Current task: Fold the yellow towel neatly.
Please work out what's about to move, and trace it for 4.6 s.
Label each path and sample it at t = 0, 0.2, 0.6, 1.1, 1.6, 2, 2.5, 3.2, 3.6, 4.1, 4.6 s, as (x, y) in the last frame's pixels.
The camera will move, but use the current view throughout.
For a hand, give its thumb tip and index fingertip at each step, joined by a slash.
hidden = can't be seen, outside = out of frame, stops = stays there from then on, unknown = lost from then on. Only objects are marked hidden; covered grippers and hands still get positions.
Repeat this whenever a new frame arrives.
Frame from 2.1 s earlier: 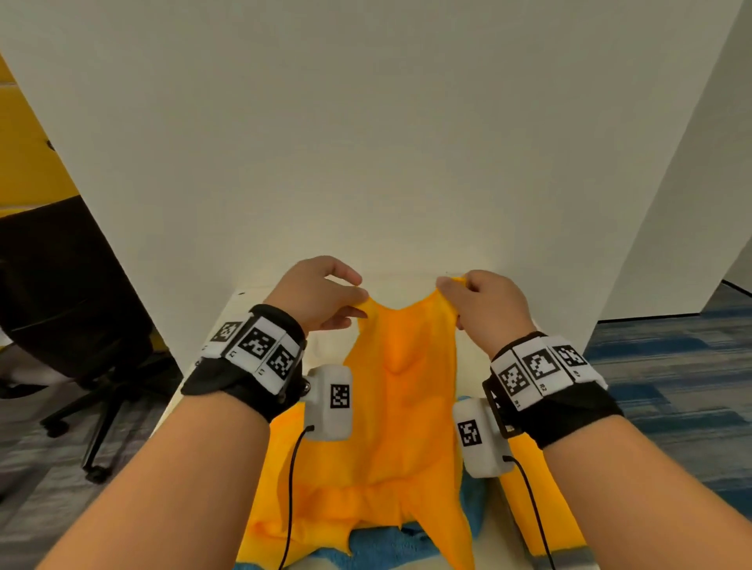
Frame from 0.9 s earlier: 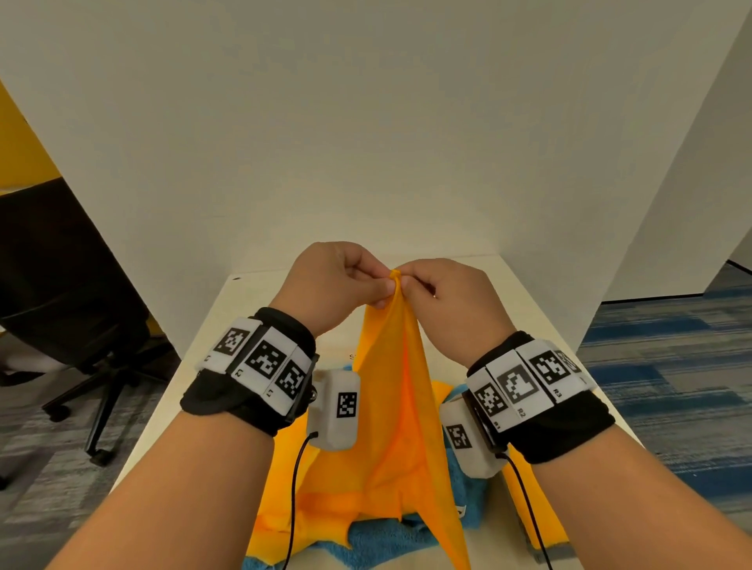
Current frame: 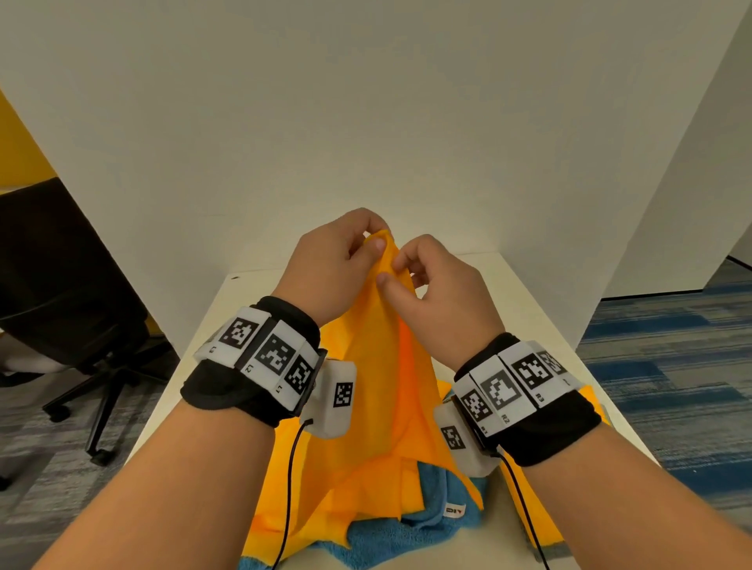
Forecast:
yellow towel: (385, 370) (381, 364) (367, 328) (353, 323) (362, 305) (371, 313) (379, 316) (393, 345) (396, 354) (408, 348) (405, 351)
left hand: (379, 235)/(389, 235) (382, 222)/(400, 223) (357, 199)/(376, 200) (272, 176)/(293, 173) (205, 210)/(216, 203) (195, 233)/(202, 229) (208, 243)/(218, 239) (290, 260)/(300, 272) (377, 275)/(384, 286) (378, 277)/(399, 284) (398, 304)/(395, 266)
right hand: (381, 275)/(393, 269) (376, 267)/(391, 274) (386, 303)/(404, 318) (414, 340)/(450, 356) (483, 288)/(483, 304) (515, 262)/(510, 268) (542, 250)/(546, 252) (484, 259)/(482, 262) (407, 281)/(407, 275) (408, 267)/(400, 277) (405, 286)/(391, 270)

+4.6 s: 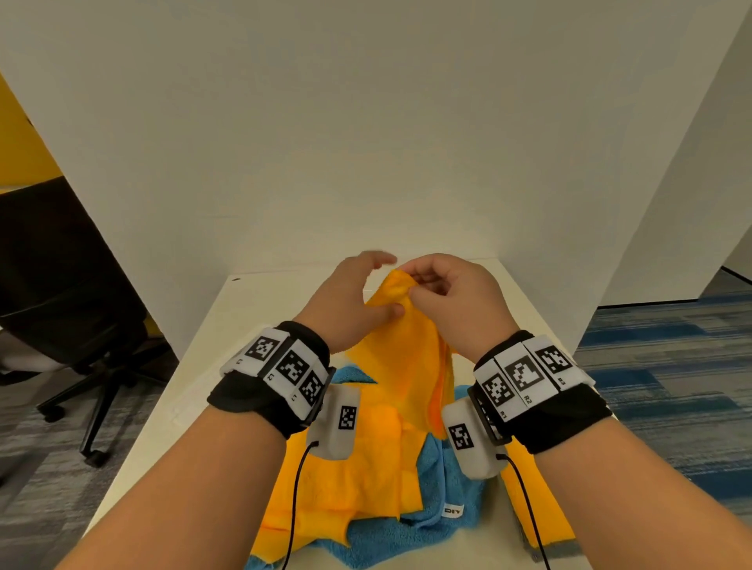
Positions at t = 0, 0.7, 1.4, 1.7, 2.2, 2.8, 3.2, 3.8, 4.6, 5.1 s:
yellow towel: (408, 350) (382, 348) (361, 336) (361, 307) (379, 306) (385, 368) (411, 338) (369, 337) (408, 340) (382, 317)
left hand: (402, 304)/(399, 268) (366, 275)/(376, 285) (348, 267)/(365, 262) (321, 240)/(331, 230) (329, 239)/(342, 231) (396, 300)/(396, 274) (345, 289)/(337, 295) (366, 266)/(374, 266) (362, 321)/(353, 320) (309, 258)/(318, 264)
right hand: (409, 287)/(396, 271) (402, 336)/(401, 312) (397, 345)/(424, 358) (442, 294)/(440, 321) (465, 270)/(461, 283) (411, 275)/(425, 305) (480, 254)/(480, 290) (421, 264)/(413, 273) (457, 248)/(460, 283) (447, 261)/(452, 288)

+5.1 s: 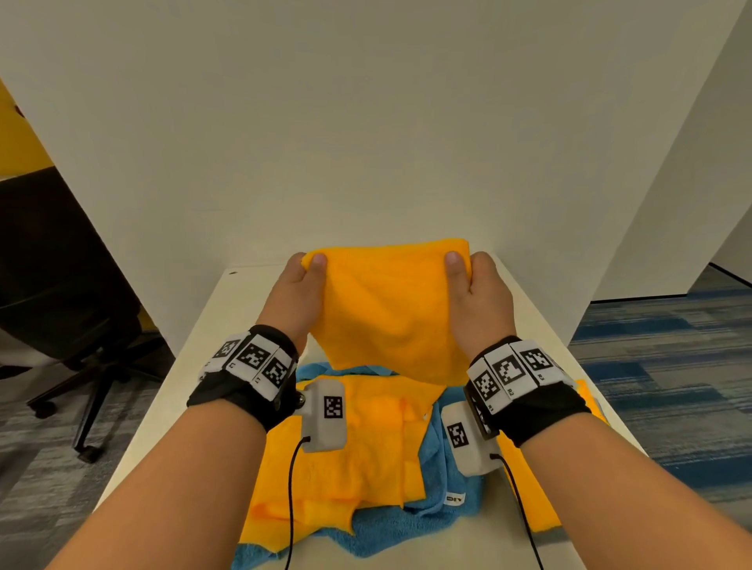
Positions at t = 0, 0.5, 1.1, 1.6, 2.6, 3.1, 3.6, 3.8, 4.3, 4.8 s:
yellow towel: (388, 308) (394, 342) (500, 387) (570, 414) (600, 446) (608, 456) (586, 455) stops
left hand: (315, 249)/(323, 255) (329, 267)/(333, 272) (440, 319)/(433, 326) (495, 378)/(488, 371) (529, 454)/(493, 408) (540, 474)/(505, 402) (522, 476)/(483, 415) (487, 446)/(456, 406) (371, 447)/(347, 417) (325, 451)/(316, 427)
right hand: (454, 252)/(458, 279) (471, 277)/(471, 300) (561, 329)/(556, 350) (589, 361)/(593, 395) (619, 434)/(619, 437) (601, 422)/(593, 390) (572, 456)/(588, 429) (561, 414)/(570, 399) (453, 411)/(457, 404) (377, 452)/(399, 470)

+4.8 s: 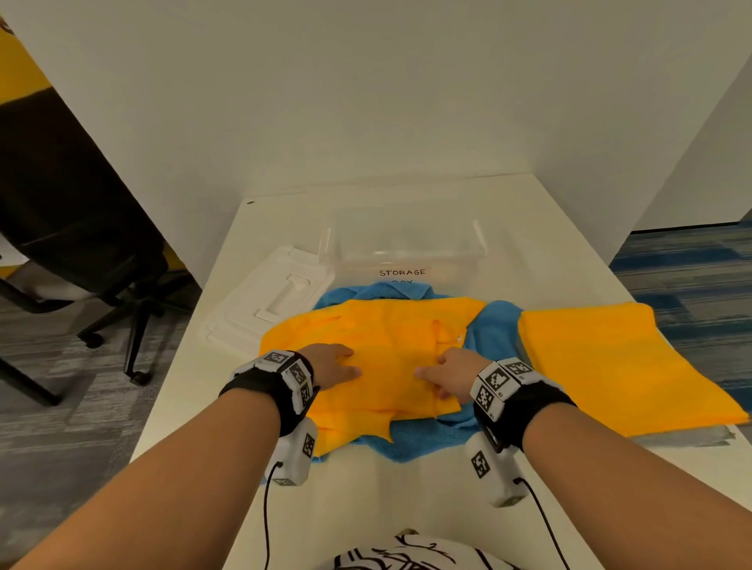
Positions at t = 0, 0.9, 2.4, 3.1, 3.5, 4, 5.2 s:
yellow towel with white tag: (370, 370) (379, 357) (493, 269) (457, 284) (453, 282) (449, 281) (411, 258)
left hand: (359, 368)/(348, 348) (363, 229)/(400, 244) (429, 191)/(425, 192) (382, 175)/(374, 169) (450, 171)/(429, 156) (445, 158)/(428, 144) (425, 95)/(448, 98)
right hand: (412, 369)/(434, 386) (379, 289)/(361, 284) (644, 83)/(634, 104) (582, 128)/(584, 113) (461, 166)/(481, 144) (460, 154)/(461, 140) (451, 167)/(442, 158)

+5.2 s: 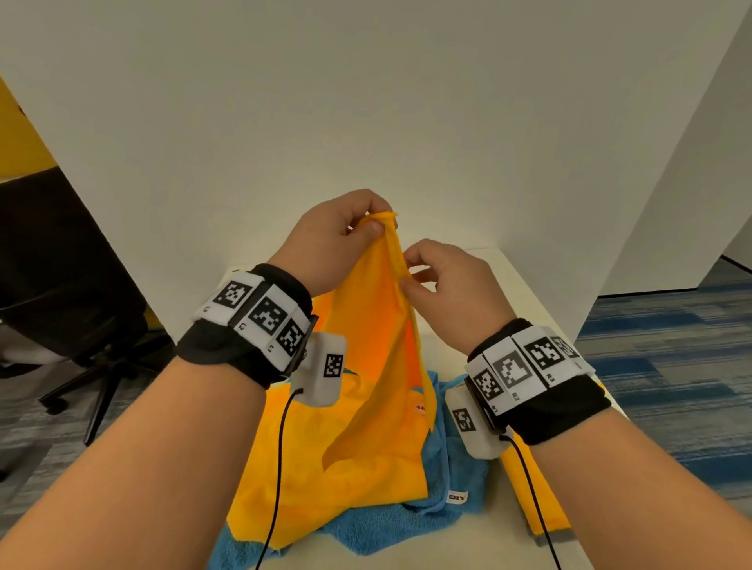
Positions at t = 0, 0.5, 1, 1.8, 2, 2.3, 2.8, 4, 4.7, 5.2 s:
yellow towel with white tag: (376, 341) (369, 340) (362, 306) (347, 315) (372, 320) (392, 296) (398, 304) (406, 298) (409, 309) (385, 308)
left hand: (378, 218)/(396, 222) (384, 217)/(405, 221) (337, 184)/(358, 185) (290, 194)/(311, 193) (273, 213)/(290, 211) (270, 247)/(282, 245) (287, 263)/(302, 260) (292, 266)/(307, 266) (303, 289)/(308, 289) (266, 244)/(282, 253)
right hand: (402, 273)/(395, 265) (374, 283)/(381, 280) (406, 333)/(430, 348) (436, 367)/(460, 377) (479, 324)/(492, 343) (523, 265)/(515, 286) (530, 251)/(525, 275) (528, 256)/(522, 275) (540, 258)/(526, 280) (520, 305)/(515, 316)

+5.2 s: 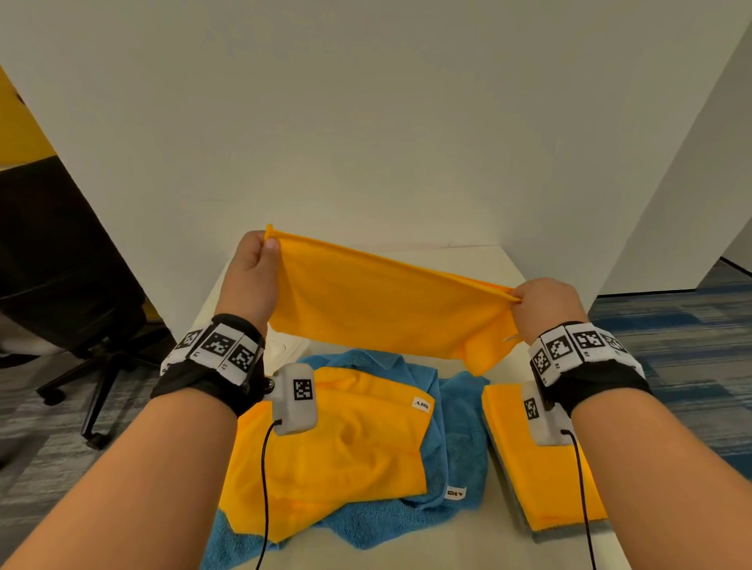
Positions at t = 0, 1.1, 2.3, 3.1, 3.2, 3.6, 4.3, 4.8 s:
yellow towel with white tag: (388, 303) (384, 307) (392, 313) (395, 317) (394, 320) (397, 334) (401, 350) (399, 353)
left hand: (269, 237)/(285, 247) (238, 253)/(242, 247) (229, 249)/(229, 238) (243, 252)/(251, 261) (251, 256)/(257, 265) (346, 263)/(338, 274) (397, 273)/(401, 281) (394, 279)/(398, 286)
right hand: (522, 303)/(517, 313) (529, 266)/(526, 266) (554, 237)/(547, 238) (556, 243)/(551, 249) (553, 242)/(549, 248) (461, 256)/(463, 248) (406, 262)/(407, 262) (401, 272)/(403, 265)

